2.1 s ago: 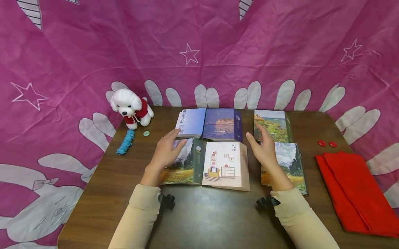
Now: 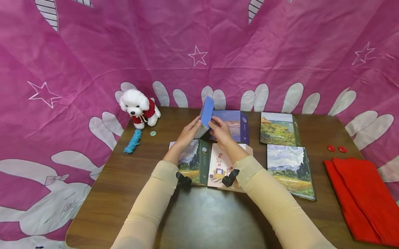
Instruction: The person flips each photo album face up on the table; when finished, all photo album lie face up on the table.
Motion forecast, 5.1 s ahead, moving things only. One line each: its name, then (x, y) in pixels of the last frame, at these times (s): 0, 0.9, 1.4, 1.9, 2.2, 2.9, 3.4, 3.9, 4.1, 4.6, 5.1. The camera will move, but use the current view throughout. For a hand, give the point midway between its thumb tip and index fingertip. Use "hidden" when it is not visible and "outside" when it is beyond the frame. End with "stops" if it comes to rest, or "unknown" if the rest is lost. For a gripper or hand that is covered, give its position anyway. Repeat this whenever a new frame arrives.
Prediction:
light blue Polaroid photo album: (205, 117) (196, 122) stops
purple seaside photo album: (230, 126) (230, 126) (230, 126) (230, 126) (230, 126) (232, 126) (237, 125) (244, 119) (244, 119) (231, 117) (234, 121)
left hand: (199, 118) (180, 121) (176, 119) (198, 119) (208, 121) (219, 124) (228, 127) (239, 118) (238, 118) (227, 113) (223, 116)
right hand: (208, 119) (199, 125) (211, 122) (225, 119) (236, 118) (248, 125) (252, 125) (250, 113) (250, 113) (237, 118) (239, 124)

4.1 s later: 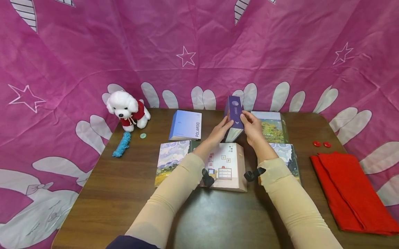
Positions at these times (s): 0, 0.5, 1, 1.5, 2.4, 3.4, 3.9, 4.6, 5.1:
purple seaside photo album: (234, 118) (221, 117) (224, 120) (225, 125) stops
green coastal painting photo album: (270, 127) (270, 127) (270, 127) (270, 127) (270, 127) (270, 127) (266, 126) (269, 121) (266, 117)
left hand: (228, 118) (217, 113) (213, 116) (212, 123) (230, 120) (257, 128) (255, 129) (263, 126) (260, 117)
right hand: (240, 112) (227, 118) (230, 123) (235, 126) (263, 116) (286, 127) (282, 127) (277, 120) (274, 112)

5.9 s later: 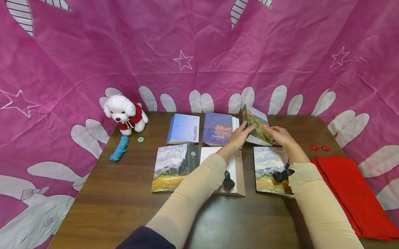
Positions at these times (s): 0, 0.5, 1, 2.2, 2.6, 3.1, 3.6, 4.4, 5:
wheat field painting photo album: (175, 167) (175, 167) (175, 167) (175, 167) (175, 167) (177, 167) (182, 165) (194, 161) (184, 160)
left hand: (250, 122) (253, 126) (245, 129) (189, 151) (170, 156) (162, 164) (172, 166) (184, 161) (176, 154)
right hand: (265, 127) (272, 127) (264, 129) (208, 152) (188, 156) (189, 160) (195, 158) (201, 150) (191, 149)

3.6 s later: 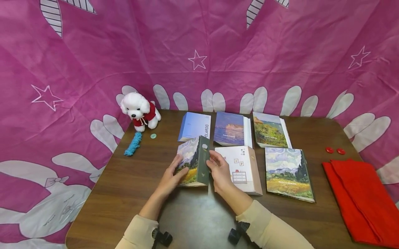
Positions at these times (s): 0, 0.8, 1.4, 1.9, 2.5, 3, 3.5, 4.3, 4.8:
wheat field painting photo album: (193, 162) (205, 159) (196, 157) (187, 157) (188, 162) stops
left hand: (183, 162) (195, 159) (188, 151) (181, 148) (174, 155) (172, 154) (178, 147) (211, 157) (225, 166)
right hand: (206, 155) (213, 148) (203, 146) (194, 154) (197, 159) (201, 157) (217, 151) (249, 151) (246, 157)

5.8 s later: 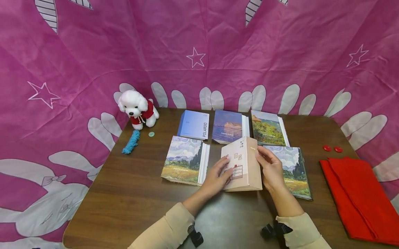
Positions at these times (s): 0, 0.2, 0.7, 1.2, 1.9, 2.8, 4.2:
cream photo album with room illustration: (241, 164) (244, 163) (241, 162) (225, 161) (236, 165) (231, 166) (231, 166)
left hand: (230, 165) (234, 163) (232, 153) (223, 149) (221, 156) (236, 149) (272, 172)
right hand: (255, 150) (256, 147) (249, 146) (232, 153) (247, 154) (262, 153) unknown

